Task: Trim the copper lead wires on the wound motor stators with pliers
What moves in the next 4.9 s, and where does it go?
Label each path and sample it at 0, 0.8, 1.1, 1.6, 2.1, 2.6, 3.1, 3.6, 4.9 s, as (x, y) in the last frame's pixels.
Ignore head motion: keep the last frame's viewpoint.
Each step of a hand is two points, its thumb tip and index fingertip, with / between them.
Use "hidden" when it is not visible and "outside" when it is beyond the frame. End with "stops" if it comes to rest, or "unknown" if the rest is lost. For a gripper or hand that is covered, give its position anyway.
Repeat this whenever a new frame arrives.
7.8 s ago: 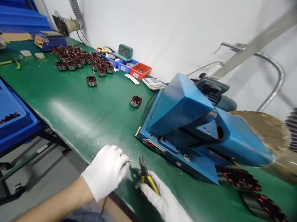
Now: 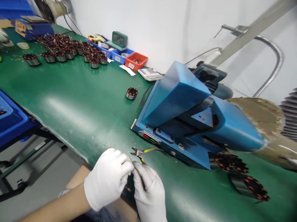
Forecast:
left hand: (128, 168)/(128, 173) (127, 173)/(129, 175) (126, 171)/(128, 174) (127, 169)/(129, 174) (127, 170)/(131, 173) (123, 177)/(124, 177) stops

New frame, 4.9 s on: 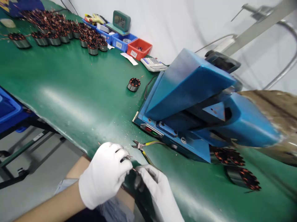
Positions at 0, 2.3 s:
right hand: (135, 165)/(134, 175) (133, 173)/(136, 184)

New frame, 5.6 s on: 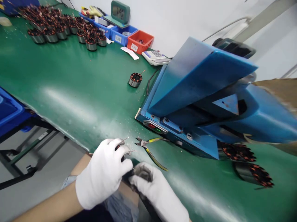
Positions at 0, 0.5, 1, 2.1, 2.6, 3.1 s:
yellow-handled cutting pliers: (145, 144) (145, 144) (145, 144) (140, 178) (170, 171) (158, 171)
copper-wound motor stator: (119, 158) (119, 158) (119, 158) (120, 162) (122, 167) (122, 163)
left hand: (122, 165)/(124, 166) (123, 165)/(124, 167) (124, 166)/(126, 168) (128, 163)/(132, 167) (131, 172)/(132, 174) (129, 158)/(132, 162)
right hand: (129, 174)/(131, 176) (128, 175)/(130, 183) (137, 167)/(141, 185) (138, 187)/(133, 177) (158, 176)/(151, 171) (150, 176)/(144, 167)

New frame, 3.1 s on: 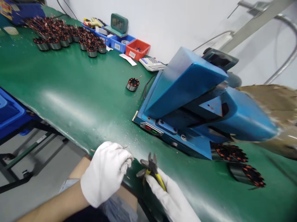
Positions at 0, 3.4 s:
copper-wound motor stator: (120, 163) (118, 156)
left hand: (126, 158)/(129, 162) (122, 153)/(124, 157)

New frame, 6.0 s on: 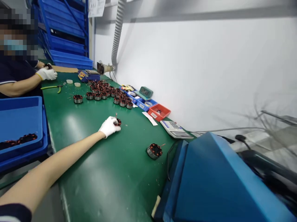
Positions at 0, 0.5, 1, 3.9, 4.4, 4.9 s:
copper-wound motor stator: (117, 123) outside hidden hidden hidden hidden
left hand: (120, 125)/(119, 122) outside unknown

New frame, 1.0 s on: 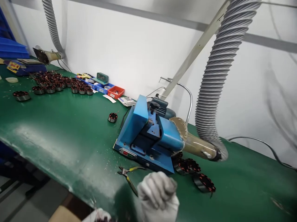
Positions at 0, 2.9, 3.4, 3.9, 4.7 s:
copper-wound motor stator: (104, 220) (113, 202) (106, 187) (101, 177) (101, 178)
left hand: (118, 210)/(118, 199) (104, 199)/(118, 176) unknown

